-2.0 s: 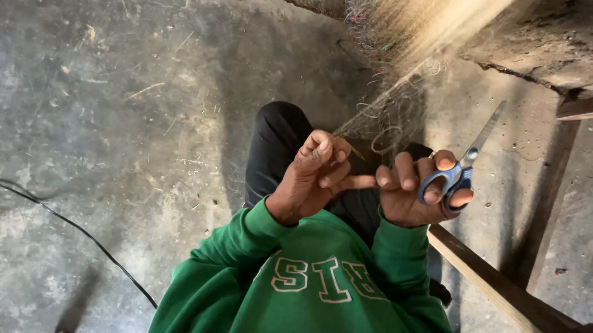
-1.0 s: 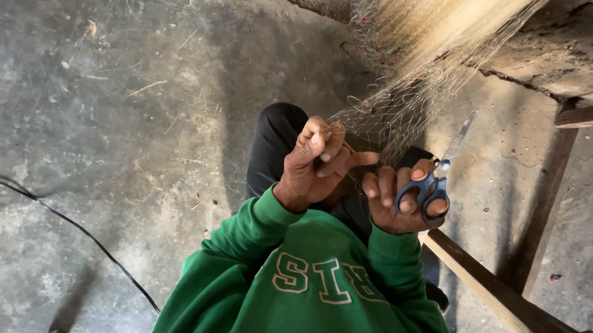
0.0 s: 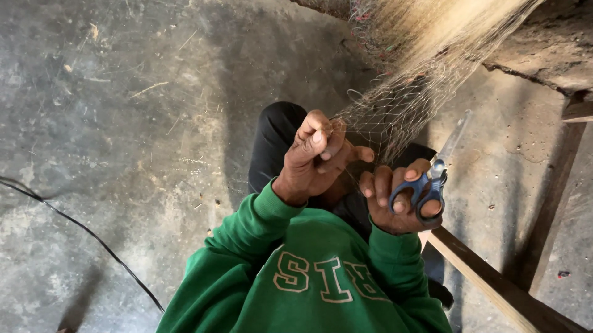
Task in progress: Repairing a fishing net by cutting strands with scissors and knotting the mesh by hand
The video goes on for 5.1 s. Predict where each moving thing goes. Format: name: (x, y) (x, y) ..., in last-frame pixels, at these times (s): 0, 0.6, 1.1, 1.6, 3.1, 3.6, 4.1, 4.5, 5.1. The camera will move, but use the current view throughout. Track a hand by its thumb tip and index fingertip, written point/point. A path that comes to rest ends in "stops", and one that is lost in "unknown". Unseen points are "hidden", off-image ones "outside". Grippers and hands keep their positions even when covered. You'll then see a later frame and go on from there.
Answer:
blue-handled scissors: (433, 174) (429, 176) (377, 227) (372, 219) (370, 218) (369, 214) (383, 186) hidden hidden
pale fishing net: (426, 60) (425, 59) (423, 57) (424, 57) (428, 55) (428, 54) (429, 45) (437, 42) (446, 34)
left hand: (320, 135)/(323, 138) (323, 145)/(322, 142) (324, 136)/(324, 138) (319, 136)/(319, 139) (321, 147)/(322, 148) (323, 144)/(321, 146) (326, 127)/(329, 128) (333, 132)/(334, 138) (346, 135)/(343, 143)
right hand: (439, 212)/(414, 178) (433, 213)/(412, 181) (388, 263)/(363, 228) (377, 248)/(358, 216) (376, 248)/(361, 215) (370, 240)/(361, 211) (390, 210)/(378, 183) (350, 150)/(340, 155) (410, 149)/(399, 152)

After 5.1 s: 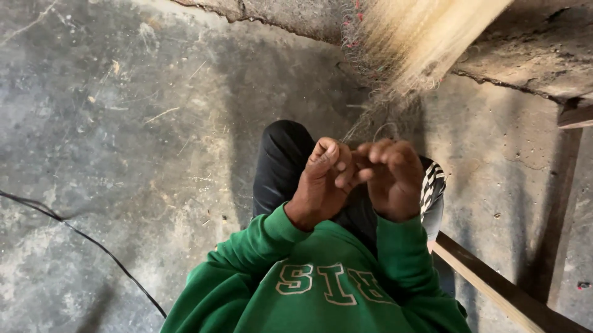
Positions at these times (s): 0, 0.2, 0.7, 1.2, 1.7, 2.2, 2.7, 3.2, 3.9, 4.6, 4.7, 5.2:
pale fishing net: (415, 54) (417, 60) (411, 78) (408, 85) (405, 86) (401, 88) (404, 87) (405, 84) (406, 82) (392, 76) (392, 75) (397, 77)
thin bamboo netting stick: hidden (356, 162) (353, 158) (350, 154) (352, 152) (350, 150) (348, 151) (347, 151) (349, 154) (336, 149) stops
left hand: (335, 146)/(334, 153) (338, 145)/(340, 149) (329, 153)/(324, 149) (322, 159)/(318, 162) (335, 174)/(323, 158) (330, 176)/(315, 161) (329, 174)/(316, 159) (331, 175)/(318, 160) (334, 168)/(323, 153) (327, 182)/(308, 167) (328, 184)/(307, 174) (335, 185)/(318, 170)
right hand: (396, 157)/(386, 160) (417, 175)/(404, 181) (409, 178)/(400, 183) (362, 176)/(364, 172) (370, 172)/(368, 173) (363, 172)/(362, 175) (361, 176)/(364, 161) (363, 169)/(364, 175) (361, 171)/(364, 172) (392, 160)/(369, 151) (363, 180)/(364, 161) (349, 175)/(350, 176)

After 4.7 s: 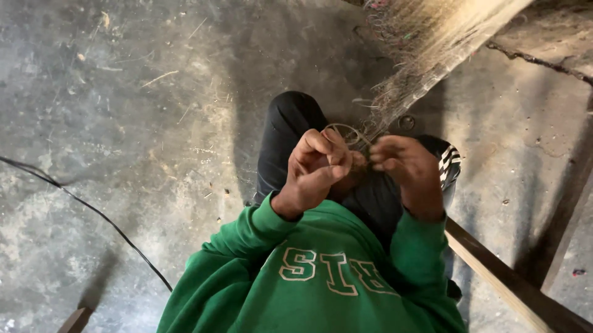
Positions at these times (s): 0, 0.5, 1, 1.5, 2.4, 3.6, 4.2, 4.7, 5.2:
pale fishing net: (430, 44) (440, 48) (437, 49) (435, 50) (444, 26) stops
thin bamboo netting stick: (355, 131) (359, 135) (356, 128) (356, 132) (357, 143) (356, 141) hidden hidden hidden
left hand: (344, 169)/(322, 156) (353, 170)/(335, 152) (346, 154)/(322, 142) (332, 147)/(317, 132) (309, 138)/(301, 120) (304, 152)/(292, 137) (305, 157)/(292, 141) (309, 160)/(293, 145) (312, 161)/(297, 146)
right hand: (381, 164)/(382, 142) (368, 160)/(368, 160) (379, 159)/(377, 165) (375, 169)/(378, 172) (355, 153)/(357, 147) (348, 170)/(366, 146) (350, 155)/(361, 141) (349, 153)/(363, 143) (354, 152)/(367, 146)

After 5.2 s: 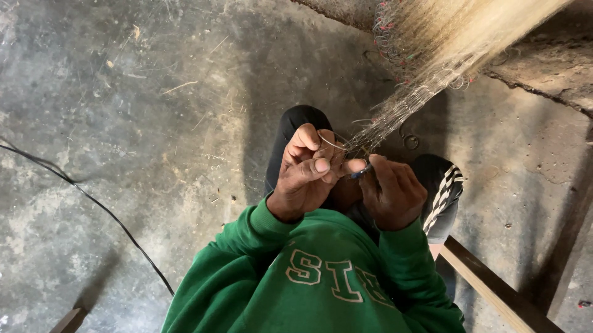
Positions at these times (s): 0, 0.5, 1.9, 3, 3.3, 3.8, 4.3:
pale fishing net: (445, 50) (440, 49) (431, 78) (445, 79) (442, 78) stops
thin bamboo netting stick: hidden (361, 155) hidden (377, 160) (374, 160) (370, 157) (373, 162)
left hand: (324, 164)/(310, 150) (310, 143)/(301, 129) (322, 149)/(309, 148) (342, 158)/(347, 165) (337, 161)/(340, 166) (328, 158)/(323, 152) (324, 162)/(312, 160)
right hand: (362, 161)/(374, 156) (367, 178)/(378, 161) (345, 171)/(340, 170) (354, 181)/(355, 177) (351, 181)/(349, 181) (348, 177)/(348, 177) (388, 177)/(387, 169)

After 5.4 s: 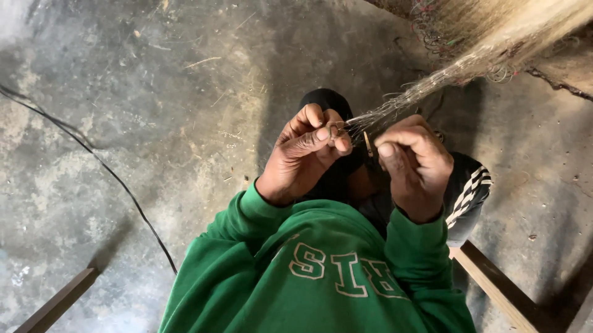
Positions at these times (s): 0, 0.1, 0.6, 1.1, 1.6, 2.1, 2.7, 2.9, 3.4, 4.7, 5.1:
pale fishing net: (480, 46) (483, 43) (484, 39) (477, 46) (474, 49) (474, 49) (477, 50) (478, 50) (484, 49) (494, 50) (495, 48)
left hand: (330, 131)/(319, 126) (330, 132)/(319, 128) (320, 122)/(307, 122) (320, 115)/(307, 113) (313, 110)/(303, 106) (313, 122)/(297, 123) (316, 120)/(302, 117) (317, 119)/(302, 116) (326, 118)/(312, 116) (323, 122)/(311, 108) (315, 118)/(311, 102)
right hand: (385, 144)/(379, 143) (364, 150)/(364, 131) (355, 138)/(356, 139) (351, 144)/(353, 143) (344, 144)/(345, 145) (339, 140)/(345, 138) (344, 142)/(349, 145) (347, 142)/(350, 144) (356, 140)/(357, 141) (367, 143)/(362, 149) (378, 155)/(372, 153)

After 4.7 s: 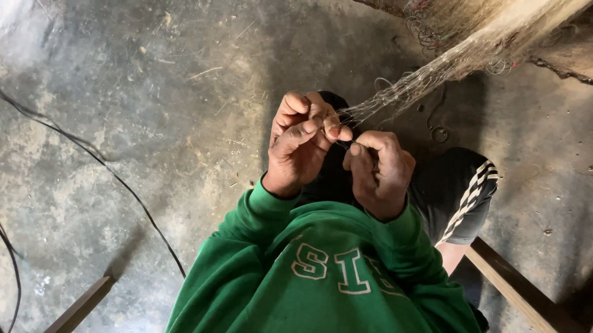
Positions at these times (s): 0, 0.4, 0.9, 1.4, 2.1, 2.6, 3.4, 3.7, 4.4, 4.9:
blue-handled scissors: hidden hidden hidden hidden hidden (381, 182) (378, 165) (380, 167) (378, 167) (397, 173)
pale fishing net: (474, 46) (476, 44) (480, 30) (490, 14) (476, 15) (469, 4) (444, 24) (440, 26) (465, 17) (466, 14)
thin bamboo netting stick: hidden hidden (376, 154) (382, 158) (368, 162) (358, 164) hidden hidden hidden (354, 179)
left hand: (314, 124)/(302, 112) (308, 121)/(303, 106) (301, 132)/(292, 122) (296, 114)/(291, 102) (291, 128)/(277, 123) (307, 125)/(299, 117) (305, 153)/(293, 154) (306, 156)/(292, 156) (321, 148)/(312, 147) (316, 151)/(302, 152)
right hand: (359, 143)/(355, 149) (370, 154)/(366, 152) (385, 160)/(392, 156) (383, 156)/(381, 145) (383, 155)/(387, 147) (370, 194)/(389, 170) (366, 168)/(396, 152) (364, 170)/(394, 155) (366, 167)/(393, 153) (388, 172)/(407, 153)

